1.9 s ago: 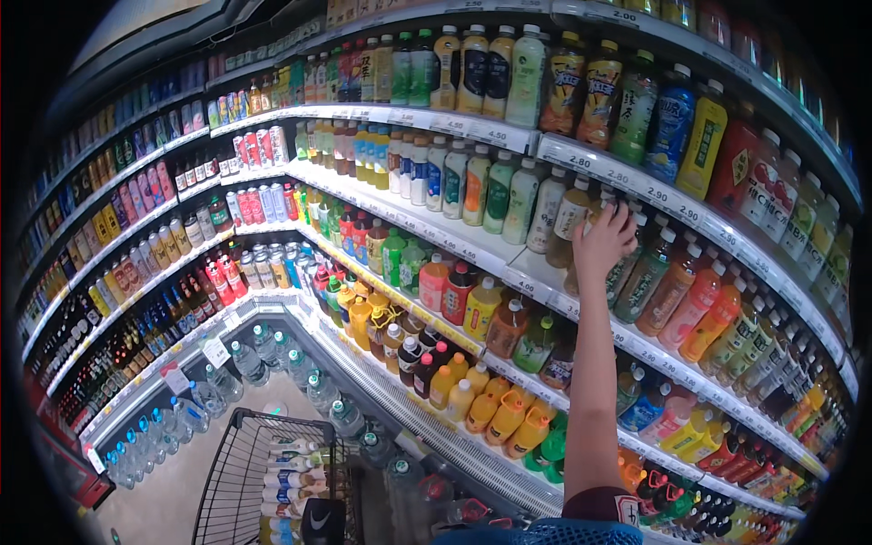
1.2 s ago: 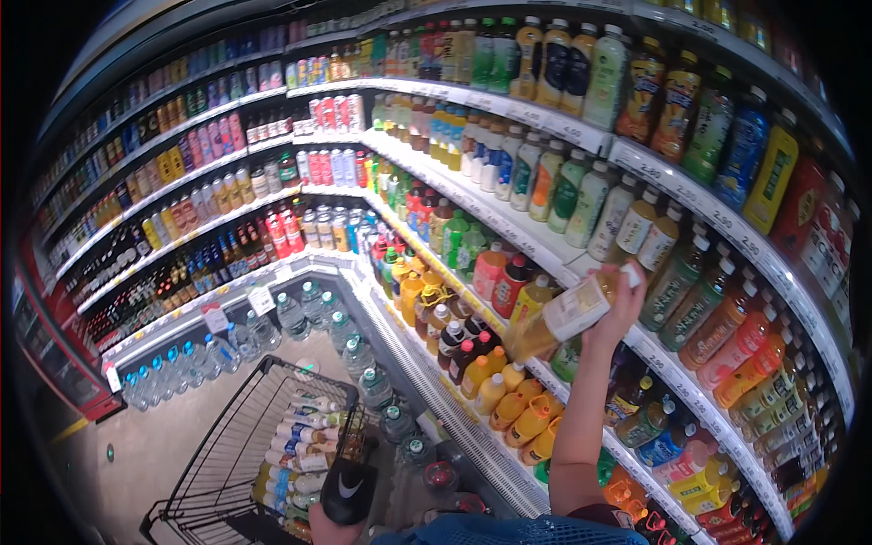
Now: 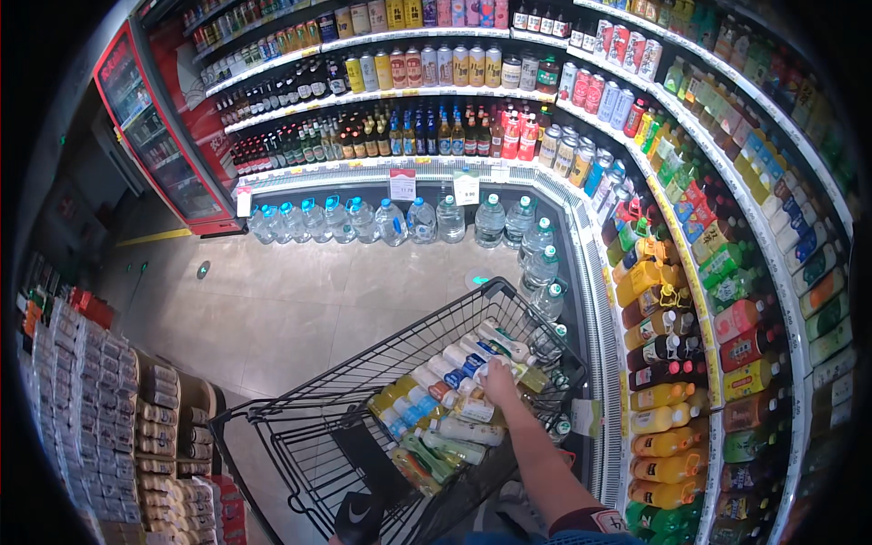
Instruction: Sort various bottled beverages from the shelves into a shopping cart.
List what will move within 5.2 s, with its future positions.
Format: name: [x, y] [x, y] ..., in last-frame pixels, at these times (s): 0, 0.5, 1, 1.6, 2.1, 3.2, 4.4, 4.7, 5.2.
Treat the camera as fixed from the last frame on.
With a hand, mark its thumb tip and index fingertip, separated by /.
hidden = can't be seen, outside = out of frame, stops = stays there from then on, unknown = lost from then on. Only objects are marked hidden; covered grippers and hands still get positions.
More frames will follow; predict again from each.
green-label tea bottle: hidden hidden hidden hidden [798, 491] [538, 366] [535, 508] stops
black handheld barcode scanner: [358, 516] [389, 484] [516, 480] [570, 507] [574, 519] [398, 509] hidden hidden hidden
black wire shopping cart: [402, 413] [402, 413] [402, 413] [402, 413] [402, 413] [402, 413] [471, 407] [468, 428] [412, 536]
left hand: [376, 538]/[362, 521] [399, 516]/[386, 497] [512, 516]/[502, 490] [562, 534]/[556, 510] [560, 544]/[563, 515] [407, 536]/[398, 520] [350, 500]/[351, 504] [379, 532]/[377, 537] outside
right hand: [479, 375]/[491, 364] [493, 404]/[498, 389] [804, 426]/[814, 425] unknown

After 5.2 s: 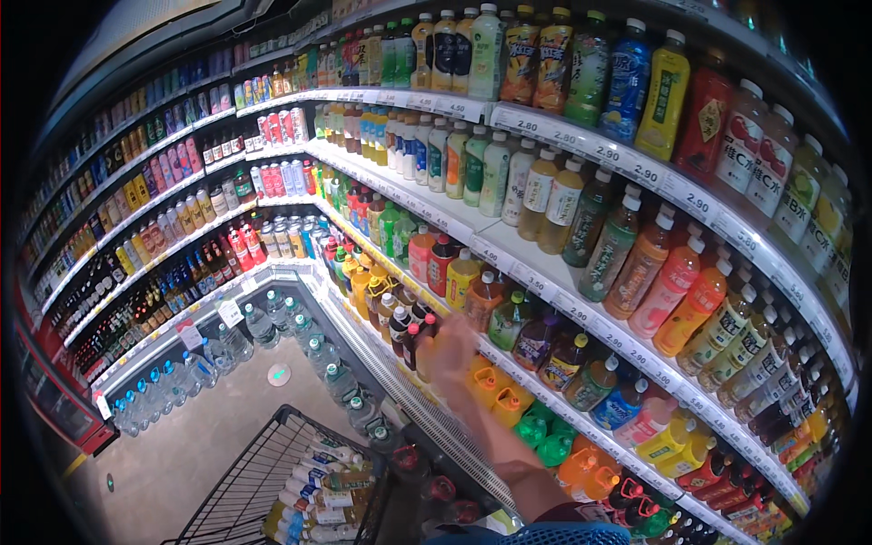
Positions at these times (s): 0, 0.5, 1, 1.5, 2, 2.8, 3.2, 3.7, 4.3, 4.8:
green-label tea bottle: [609, 247] [612, 240] [581, 291] [383, 541] outside outside hidden hidden hidden hidden
orange-brown tea bottle: [640, 266] [640, 266] [640, 266] [640, 266] [640, 266] hidden hidden [648, 278] [647, 283] [452, 473]
right hand: [423, 340]/[445, 319] [606, 216]/[632, 197] [642, 268]/[665, 263] [346, 493]/[338, 462] [285, 520]/[289, 517] outside [320, 529]/[315, 520] [637, 261]/[662, 231] [641, 259]/[661, 259] [462, 409]/[444, 407]

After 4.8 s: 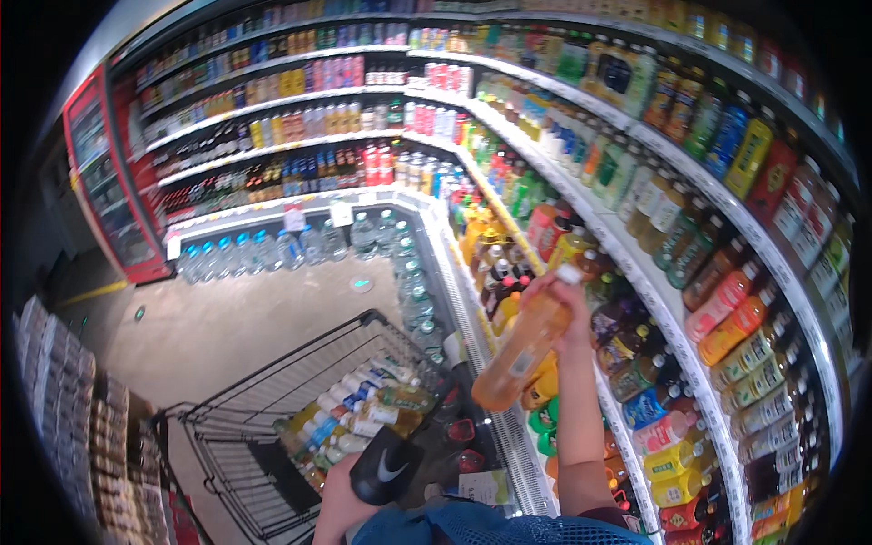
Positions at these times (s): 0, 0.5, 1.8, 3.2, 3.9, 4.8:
orange-brown tea bottle: [525, 347] [357, 411] [302, 433] stops
pink drink bottle: [721, 302] [721, 302] [721, 302] [690, 316] [400, 421] [322, 429]
black handheld barcode scanner: [386, 466] [330, 482] [294, 460] [387, 445] [383, 474] [277, 526]
left hand: [394, 492]/[384, 461] [339, 505]/[321, 479] [302, 484]/[290, 464] [394, 467]/[379, 435] [375, 503]/[362, 472] [284, 536]/[264, 520]
right hand: [559, 287]/[546, 285] [329, 369]/[326, 369] [380, 371]/[378, 367] [735, 308]/[746, 309] [378, 379]/[362, 380] [338, 431]/[340, 435]

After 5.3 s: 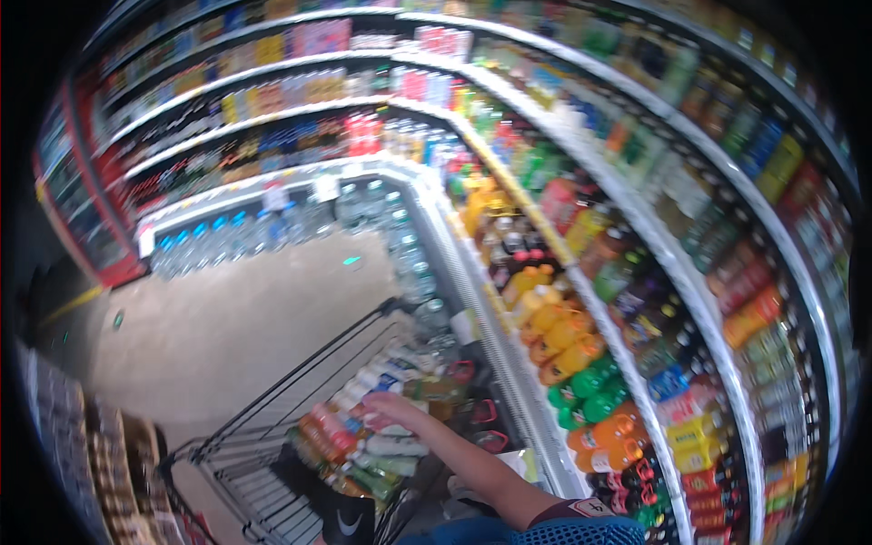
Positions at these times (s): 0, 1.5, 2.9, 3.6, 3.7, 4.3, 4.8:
bright orange drink bottle: [753, 315] [677, 334] [339, 418] outside stops
pale green-label oolong tea bottle: [768, 338] [768, 338] [768, 338] [768, 338] [768, 338] [762, 329] [750, 352]
black handheld barcode scanner: [349, 520] [502, 490] outside [404, 483] [418, 472] [409, 469] [414, 491]
left hand: [368, 533]/[349, 515] [507, 507]/[496, 473] outside [410, 509]/[394, 482] [426, 493]/[407, 464] [421, 485]/[402, 466] [426, 508]/[403, 492]
right hand: [366, 403]/[363, 402] [735, 309]/[727, 289] [339, 426]/[345, 433] [552, 363]/[545, 359] [666, 353]/[670, 348] [764, 315]/[785, 307] [770, 348]/[781, 355]

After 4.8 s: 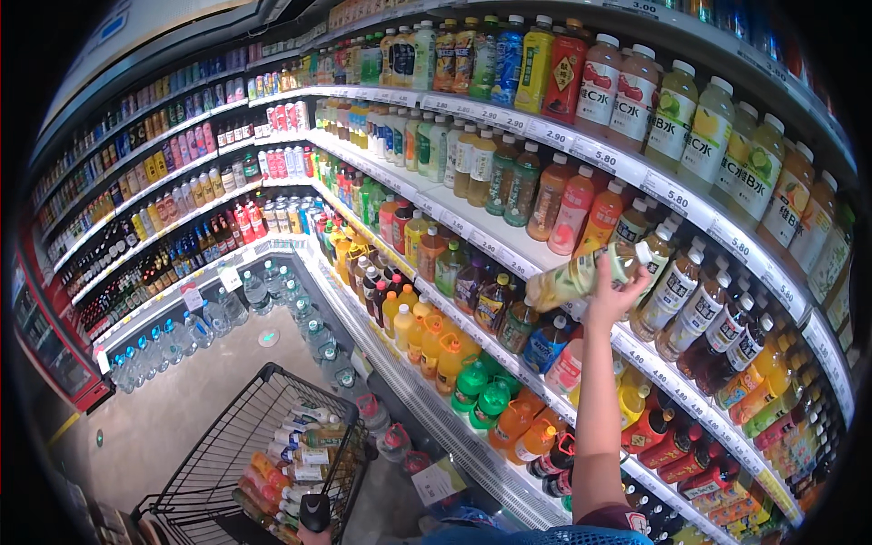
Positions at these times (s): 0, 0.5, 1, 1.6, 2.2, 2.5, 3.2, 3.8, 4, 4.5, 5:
pale green-label oolong tea bottle: [583, 278] [491, 441] [443, 525] outside outside outside outside stops
pale green-label oolong tea bottle: [644, 266] [644, 266] [644, 266] [644, 266] [644, 266] [644, 266] [644, 266] [627, 259] [628, 264] [542, 398] outside
black handheld barcode scanner: [315, 511] [341, 544] outside outside outside outside outside outside outside outside outside
black wire shopping cart: [262, 461] [269, 495] [281, 544] outside stops
left hand: [328, 524]/[307, 513] outside outside outside outside outside outside outside outside outside outside
right hand: [599, 260]/[631, 259] [527, 386]/[487, 373] [448, 486]/[398, 468] [363, 516]/[355, 522] [351, 533]/[373, 532] outside [448, 435]/[448, 422] [612, 250]/[640, 212] [610, 259]/[643, 240] [597, 338]/[573, 325] [410, 539]/outside

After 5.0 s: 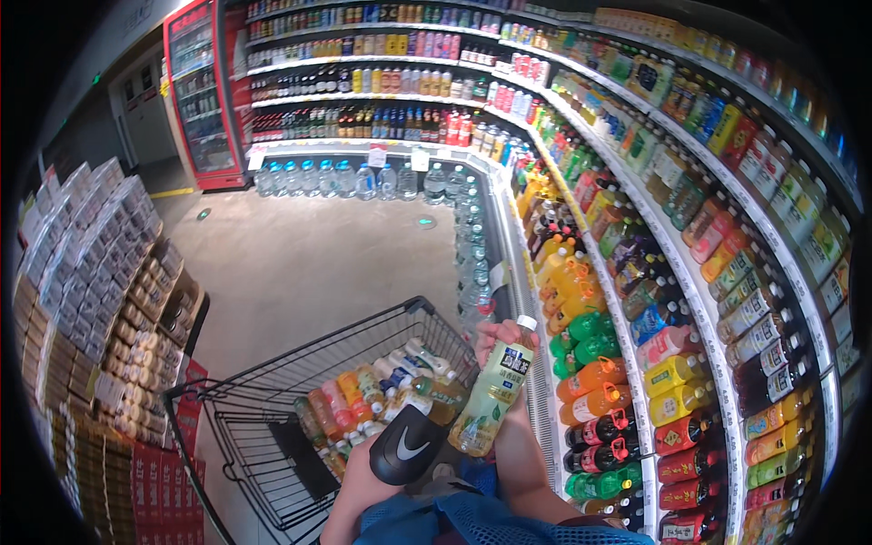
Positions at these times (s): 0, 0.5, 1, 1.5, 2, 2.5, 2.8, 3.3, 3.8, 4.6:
pale green-label oolong tea bottle: [495, 388] [425, 427] [403, 441] [383, 373] [384, 390] [387, 378] stops
lavender-label oolong tea bottle: [745, 315] [745, 315] [745, 315] [745, 315] [745, 315] [745, 315] [745, 315] [745, 315] [745, 315] [643, 335]
black handheld barcode scanner: [407, 446] [362, 460] [366, 453] [288, 463] [276, 486] [343, 444] [388, 438] [410, 433] [412, 433] [447, 442]
left hand: [417, 470]/[408, 436] [370, 485]/[362, 449] [354, 475]/[358, 445] [308, 482]/[295, 452] [306, 499]/[294, 479] [358, 469]/[348, 441] [390, 462]/[374, 428] [420, 449]/[399, 417] [424, 455]/[403, 424] [458, 469]/[452, 435]
right hand: [535, 334]/[515, 339] [459, 369]/[446, 370] [437, 388]/[427, 394] [421, 357]/[426, 354] [397, 393]/[403, 392] [532, 331]/[537, 324] [728, 294]/[753, 278] [739, 295]/[769, 277] [745, 287]/[773, 283] [690, 302]/[691, 269]

